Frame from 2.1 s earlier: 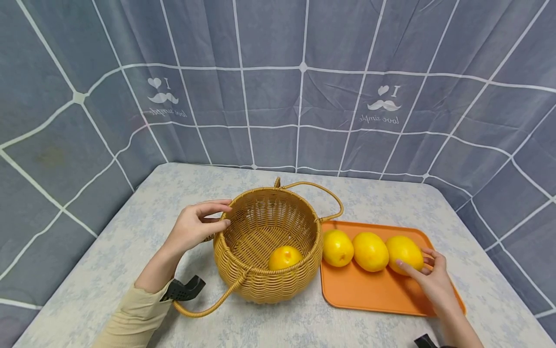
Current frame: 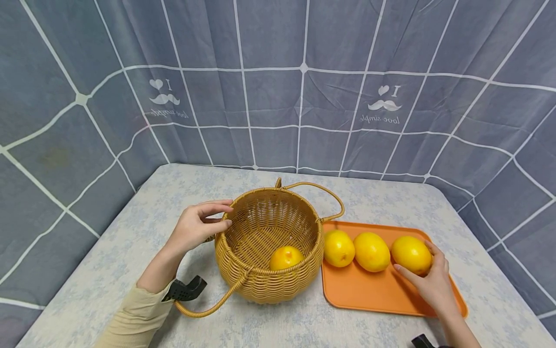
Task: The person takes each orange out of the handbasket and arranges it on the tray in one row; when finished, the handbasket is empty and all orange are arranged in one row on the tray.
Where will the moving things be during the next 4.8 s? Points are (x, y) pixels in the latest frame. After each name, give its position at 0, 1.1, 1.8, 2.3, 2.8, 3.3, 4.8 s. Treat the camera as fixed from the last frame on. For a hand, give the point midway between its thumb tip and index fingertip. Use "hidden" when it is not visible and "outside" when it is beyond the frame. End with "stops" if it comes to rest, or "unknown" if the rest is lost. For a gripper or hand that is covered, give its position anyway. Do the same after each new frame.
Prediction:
right hand: (412, 254) (415, 216) (363, 180) (321, 164) (278, 178) (259, 201) (272, 252)

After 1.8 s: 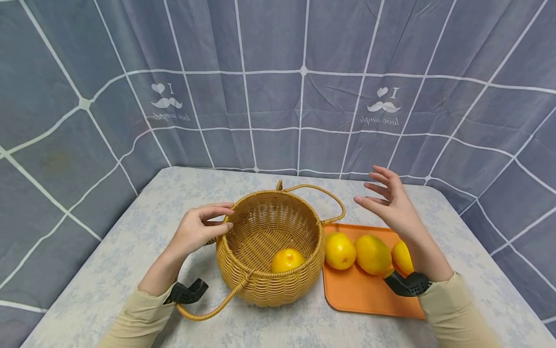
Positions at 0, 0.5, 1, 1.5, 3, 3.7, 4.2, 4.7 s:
right hand: (363, 182) (321, 167) (279, 180) (260, 203) (273, 255) (274, 260) stops

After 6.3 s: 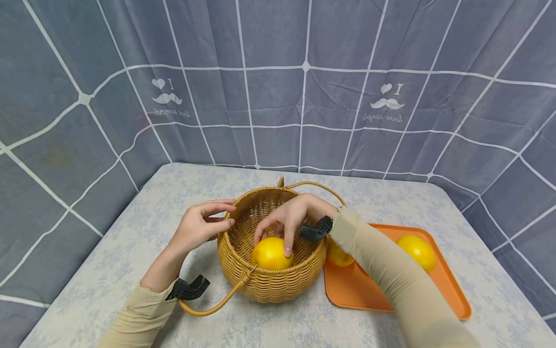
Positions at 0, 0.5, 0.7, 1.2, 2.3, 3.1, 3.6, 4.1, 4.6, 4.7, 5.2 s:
yellow-orange citrus fruit: (273, 255) (264, 238) (261, 231) (280, 203) (394, 204) (447, 230) (456, 244) (452, 253) (447, 256) (446, 255) (442, 257)
right hand: (267, 251) (261, 232) (261, 226) (283, 200) (401, 202) (456, 229) (461, 240) (452, 244) (446, 244) (445, 244) (441, 248)

